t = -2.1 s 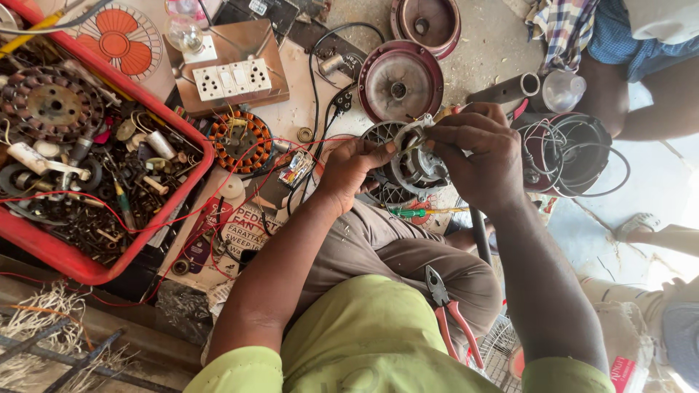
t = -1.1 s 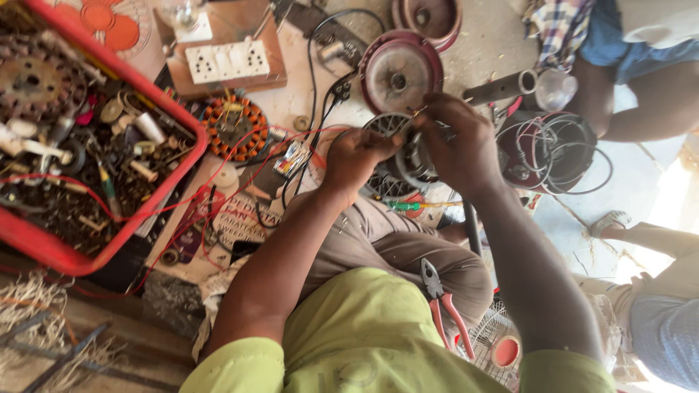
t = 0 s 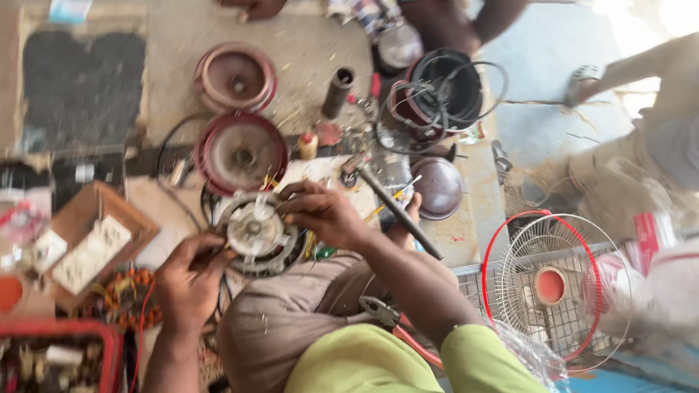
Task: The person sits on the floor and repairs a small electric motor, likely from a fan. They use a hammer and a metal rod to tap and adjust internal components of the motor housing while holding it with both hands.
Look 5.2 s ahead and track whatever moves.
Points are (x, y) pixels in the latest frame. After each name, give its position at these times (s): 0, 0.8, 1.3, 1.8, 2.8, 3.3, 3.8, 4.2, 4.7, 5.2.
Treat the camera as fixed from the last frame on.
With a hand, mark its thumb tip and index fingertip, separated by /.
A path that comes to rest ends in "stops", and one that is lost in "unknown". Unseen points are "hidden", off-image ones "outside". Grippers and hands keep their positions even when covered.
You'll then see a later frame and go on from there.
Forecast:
electric motor with silver metal end bracket: (257, 230) (246, 227) (247, 227) (239, 230) (233, 235) (231, 234) (230, 235) (235, 236) stops
left hand: (230, 249)/(221, 236) (223, 248)/(216, 232) (214, 248)/(214, 233) (213, 254)/(198, 231) (214, 239)/(220, 225) (219, 232)/(218, 220) (215, 238)/(214, 223) (215, 252)/(217, 238) (198, 248)/(196, 233) (206, 262)/(190, 240)
right hand: (290, 222)/(282, 212) (277, 220)/(271, 208) (278, 221)/(271, 211) (272, 226)/(269, 214) (270, 232)/(267, 218) (266, 234)/(259, 220) (266, 233)/(261, 222) (268, 233)/(263, 220) (274, 231)/(265, 217) (274, 233)/(267, 219)

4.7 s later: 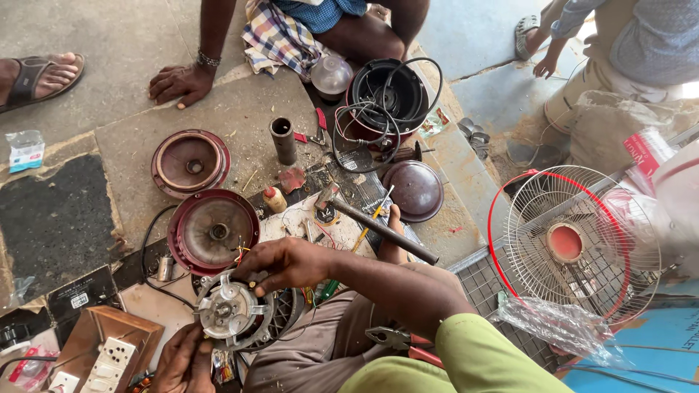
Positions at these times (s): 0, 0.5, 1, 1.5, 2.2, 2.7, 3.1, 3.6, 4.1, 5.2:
electric motor with silver metal end bracket: (228, 309) (229, 312) (231, 311) (248, 301) (254, 292) (248, 305) (235, 313) stops
left hand: (200, 334)/(193, 321) (211, 345)/(189, 331) (219, 344)/(196, 335) (234, 331)/(223, 322) (240, 322)/(227, 318) (236, 335)/(213, 323) (220, 345)/(204, 328) (223, 343)/(206, 328) (222, 345)/(209, 331) (216, 342)/(210, 328)
right hand: (260, 296)/(247, 286) (259, 298)/(249, 287) (259, 298)/(254, 286) (276, 286)/(266, 277) (284, 275)/(270, 267) (280, 288)/(272, 273) (265, 299)/(257, 287) (268, 297)/(252, 287) (265, 298)/(256, 289) (265, 296)/(260, 284)

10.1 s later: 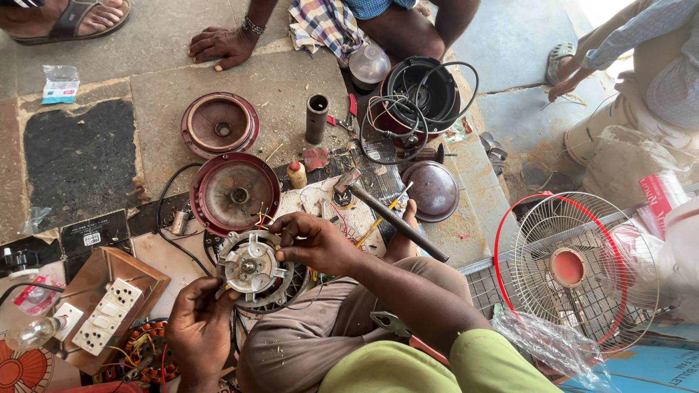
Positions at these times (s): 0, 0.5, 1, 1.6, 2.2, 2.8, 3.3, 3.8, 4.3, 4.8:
left hand: (232, 292)/(217, 278) (229, 290)/(224, 280) (227, 293)/(218, 284) (224, 284)/(211, 275) (238, 262)/(228, 250) (239, 259)/(227, 258) (234, 256)/(227, 248) (232, 252)/(223, 249) (240, 258)/(222, 248) (232, 267)/(230, 265)
right hand: (278, 258)/(281, 248) (281, 257)/(271, 242) (277, 257)/(269, 248) (277, 260)/(276, 249) (272, 256)/(268, 247) (271, 251)/(261, 241) (272, 250)/(263, 238) (268, 248)/(264, 241) stops

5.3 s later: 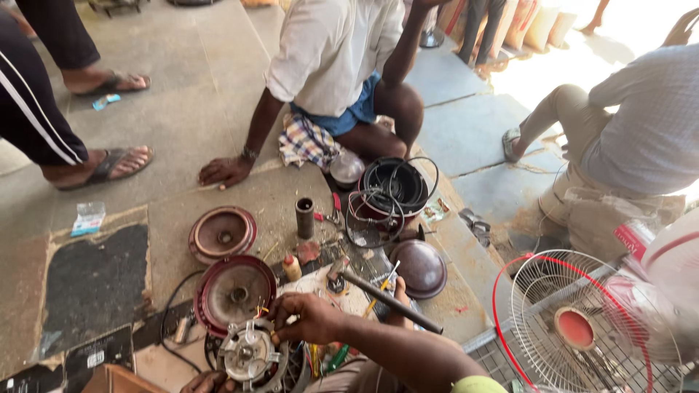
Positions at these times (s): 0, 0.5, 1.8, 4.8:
left hand: (241, 362)/(226, 348) (298, 360)/(249, 296) (268, 305)/(266, 281) unknown
right hand: (269, 345)/(273, 334) (267, 342)/(267, 333) (265, 339)/(261, 322) (267, 351)/(256, 345)

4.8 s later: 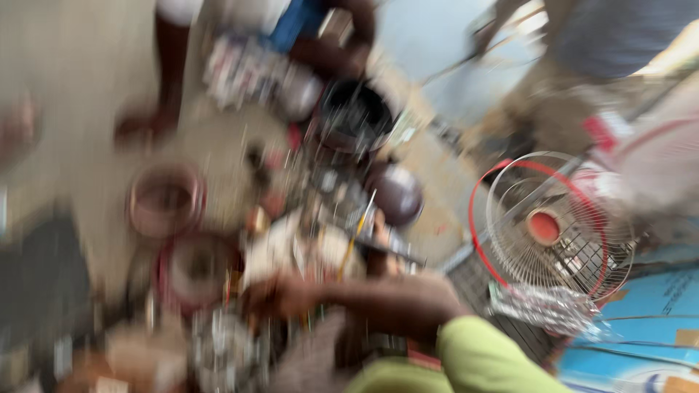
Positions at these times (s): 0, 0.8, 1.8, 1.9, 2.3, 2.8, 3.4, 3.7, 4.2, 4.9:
electric motor with silver metal end bracket: (224, 347) (230, 346) (243, 329) stops
silver combination wrench: hidden (294, 259) (254, 258) (248, 261) (247, 266) (250, 262) (298, 291) (282, 371) (270, 243) (259, 260)
right hand: (246, 326)/(233, 324) (290, 279)/(300, 266) (245, 243)/(233, 216) (236, 244)/(226, 219) (233, 247)/(224, 224) (239, 243)/(232, 218) (320, 280)/(318, 284) (300, 377)/(297, 379) (275, 259)/(268, 203) (255, 268)/(250, 223)

